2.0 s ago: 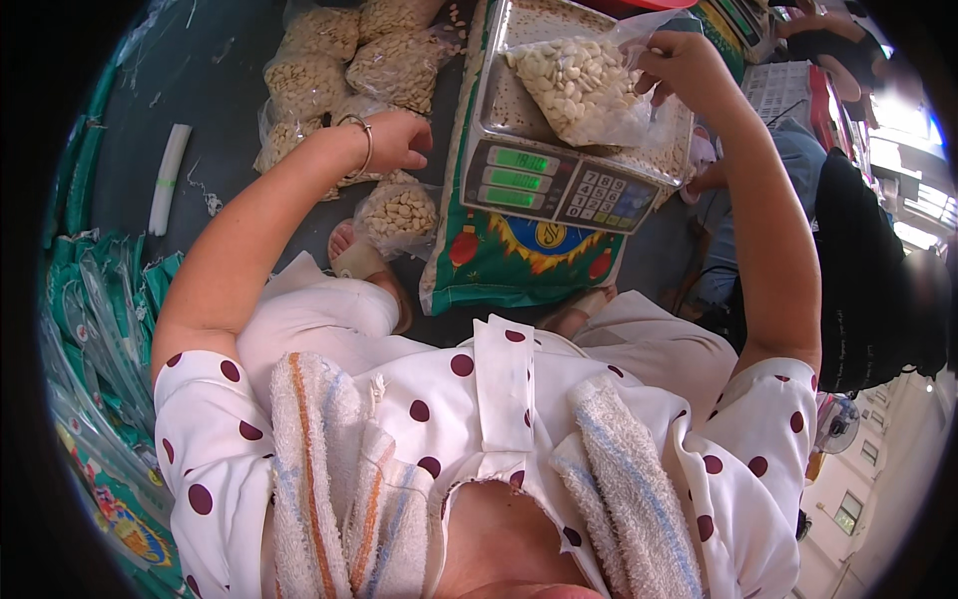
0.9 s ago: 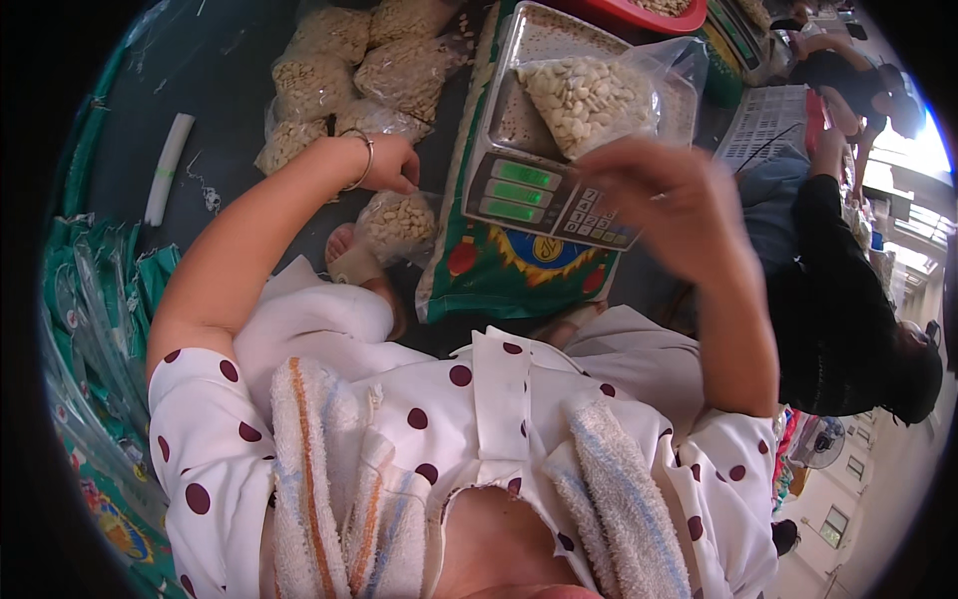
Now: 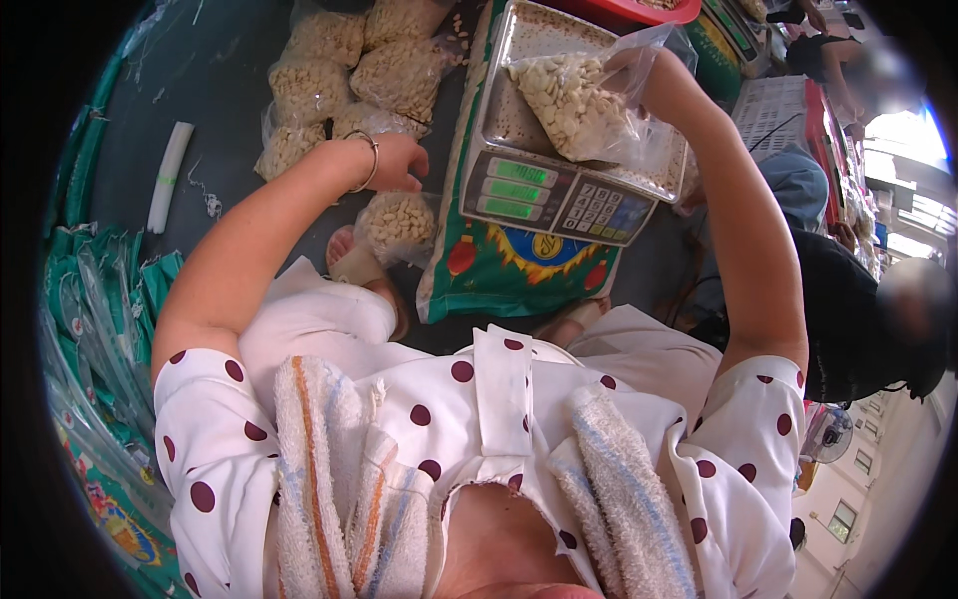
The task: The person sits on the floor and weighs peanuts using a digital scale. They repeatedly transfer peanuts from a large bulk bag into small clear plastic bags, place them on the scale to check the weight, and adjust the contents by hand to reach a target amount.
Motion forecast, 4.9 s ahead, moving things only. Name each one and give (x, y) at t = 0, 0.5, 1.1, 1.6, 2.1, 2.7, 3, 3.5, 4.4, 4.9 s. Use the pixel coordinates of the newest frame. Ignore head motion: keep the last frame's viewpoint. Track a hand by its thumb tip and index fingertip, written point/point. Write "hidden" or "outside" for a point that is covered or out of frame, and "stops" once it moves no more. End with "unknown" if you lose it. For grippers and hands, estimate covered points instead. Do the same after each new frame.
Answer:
left hand: (414, 189)/(419, 172) (412, 188)/(417, 173) (401, 215)/(404, 197) (398, 212)/(404, 185) (408, 197)/(415, 174) stops
right hand: (608, 86)/(614, 84) (701, 64)/(687, 54) (579, 229)/(566, 226) (616, 165)/(591, 144) (680, 82)/(671, 71) (600, 99)/(600, 80) (633, 71)/(625, 68) (713, 75)/(691, 60) (604, 104)/(609, 96) (718, 81)/(701, 86)

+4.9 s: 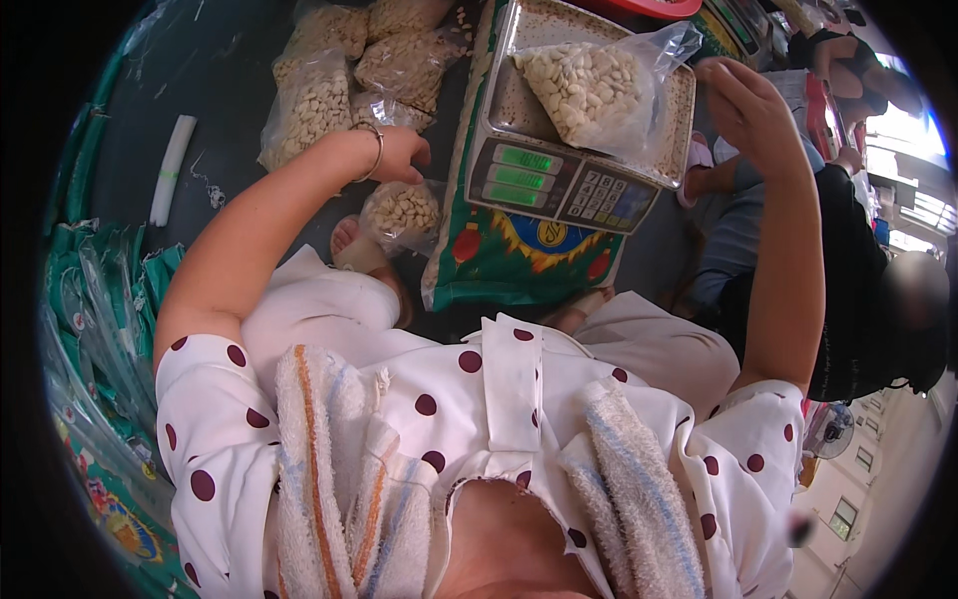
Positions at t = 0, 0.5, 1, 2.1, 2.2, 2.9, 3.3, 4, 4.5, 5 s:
clear plastic bag of peanuts: (590, 94) (590, 94) (590, 94) (745, 141) (750, 143) hidden hidden (701, 177) stops
clear plastic bag of peanuts: (311, 111) (311, 111) (311, 111) (311, 111) (311, 111) (311, 111) (316, 97) (643, 76) (646, 94) (637, 96)
left hand: (414, 181)/(421, 160) (416, 180)/(423, 160) (409, 178)/(417, 160) (484, 51)/(504, 28) (476, 49)/(493, 26) (303, 68)/(280, 49) (305, 47)/(293, 56) (639, 7)/(625, 23) (623, 21)/(608, 40) (661, 46)/(619, 50)
right hand: (719, 68)/(702, 73) (570, 233)/(565, 244) (562, 243)/(555, 228) (794, 121)/(791, 124) (795, 124)/(792, 127) (712, 94)/(713, 81) (652, 81)/(647, 70) (708, 96)/(721, 77) (744, 96)/(749, 78) (664, 50)/(646, 49)

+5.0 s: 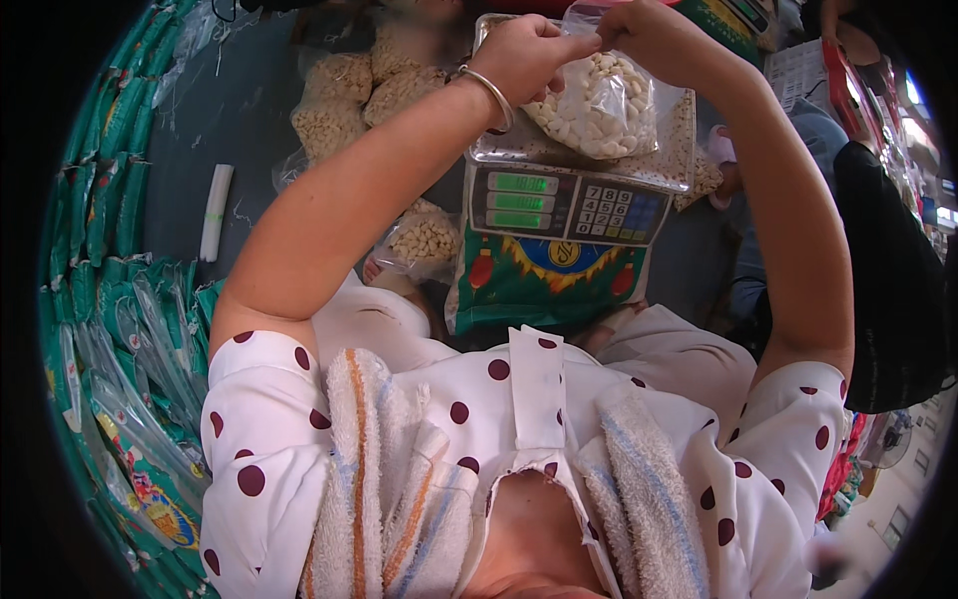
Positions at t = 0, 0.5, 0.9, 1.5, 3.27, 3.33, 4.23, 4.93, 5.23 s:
clear plastic bag of peanuts: (596, 102) (574, 103) (577, 106) (575, 105) (575, 105) (575, 105) (579, 106) (547, 113) (547, 113)
left hand: (604, 41)/(570, 57) (558, 11)/(548, 36) (530, 13)/(520, 40) (425, 92)/(425, 98) (409, 254)/(420, 221) (409, 251)/(420, 221) (418, 236)/(426, 212) stops
right hand: (626, 44)/(608, 48) (625, 106)/(611, 71) (605, 96)/(594, 65) (639, 42)/(626, 31) (527, 159)/(513, 139) (600, 76)/(587, 62) (626, 68)/(620, 55) (699, 115)/(675, 94) (705, 64)/(688, 47)

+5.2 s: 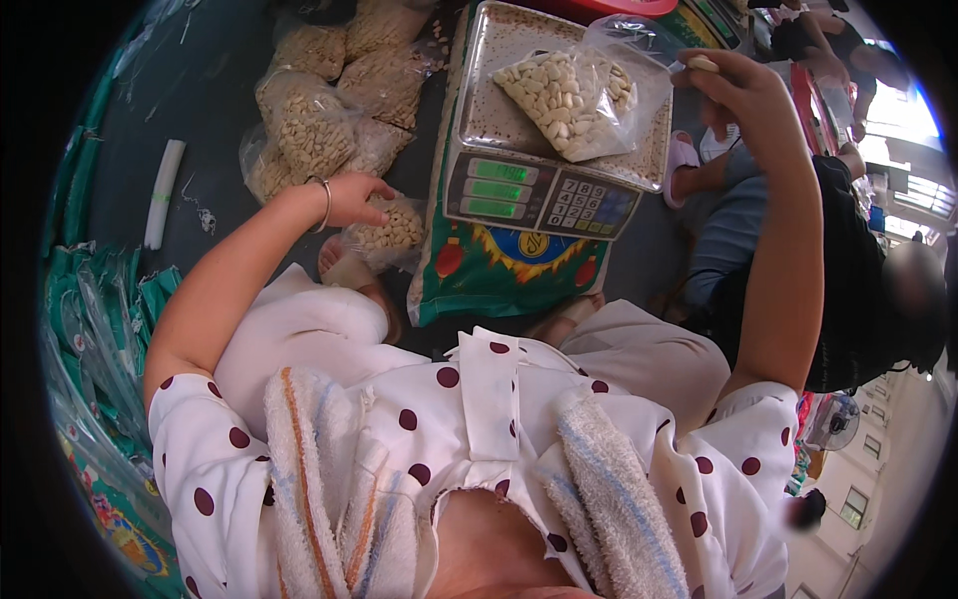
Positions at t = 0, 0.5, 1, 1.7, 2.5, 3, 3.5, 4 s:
clear plastic bag of peanuts: (575, 100) (575, 100) (575, 100) (619, 110) (672, 186) hidden hidden hidden
clear plastic bag of peanuts: (307, 120) (307, 120) (307, 120) (307, 120) (305, 135) (303, 143) (321, 150) (338, 78)
left hand: (381, 222)/(387, 196) (369, 225)/(376, 200) (363, 204)/(371, 177) (568, 123)/(609, 91) (292, 124)/(279, 87) (284, 141)/(290, 135) (293, 141)/(297, 136) (250, 133)/(259, 109)
right hand: (698, 75)/(681, 58) (583, 179)/(568, 153) (617, 166)/(612, 156) (618, 89)/(602, 73) (703, 164)/(707, 162) (490, 59)/(484, 47) (310, 82)/(355, 49) outside/(437, 6)

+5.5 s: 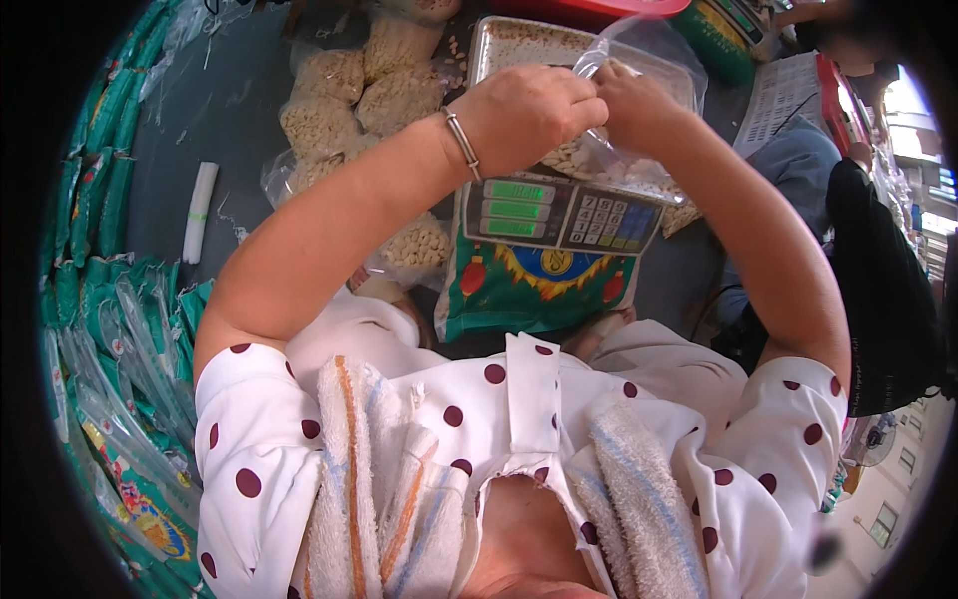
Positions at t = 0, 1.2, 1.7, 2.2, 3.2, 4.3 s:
clear plastic bag of peanuts: (602, 135) (567, 128) (567, 128) (598, 127) (568, 135) (588, 131)
left hand: (567, 115)/(591, 115) (423, 93)/(433, 73) (407, 107)/(420, 92) (462, 112)/(477, 99) (434, 116)/(446, 102) (446, 115)/(455, 104)
right hand: (602, 129)/(585, 84) (447, 264)/(448, 254) (516, 200)/(485, 196) (591, 112)/(586, 83) (505, 286)/(505, 281) (625, 105)/(621, 98)

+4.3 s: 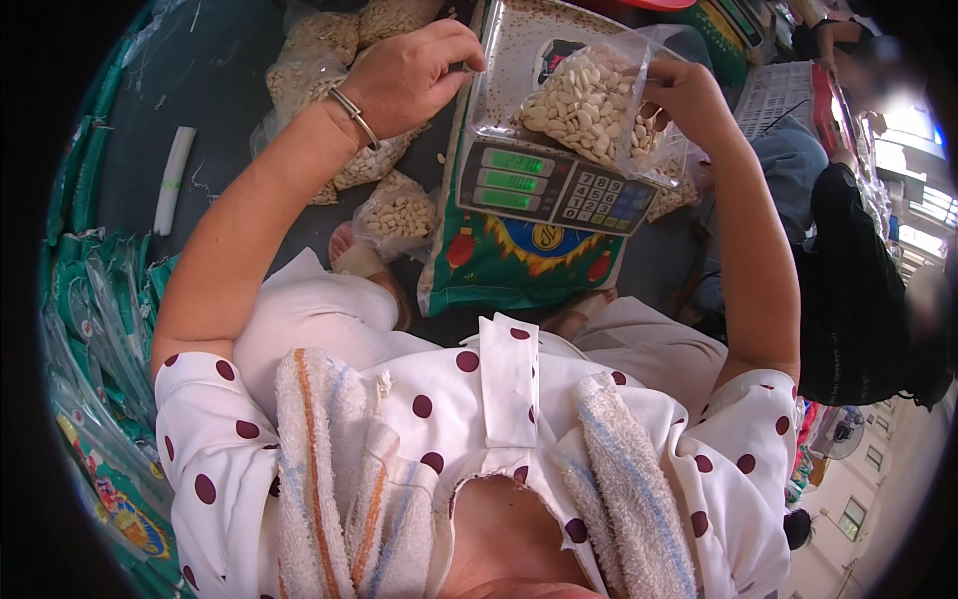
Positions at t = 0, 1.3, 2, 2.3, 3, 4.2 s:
left hand: (460, 73)/(472, 62) (440, 71)/(451, 58) (460, 82)/(477, 65) (524, 91)/(555, 70) (508, 78)/(530, 68) (464, 74)/(483, 62)
right hand: (635, 86)/(631, 79) (504, 238)/(499, 227) (758, 118)/(746, 120) (735, 85)/(735, 86) (630, 102)/(632, 90) (535, 225)/(530, 210)

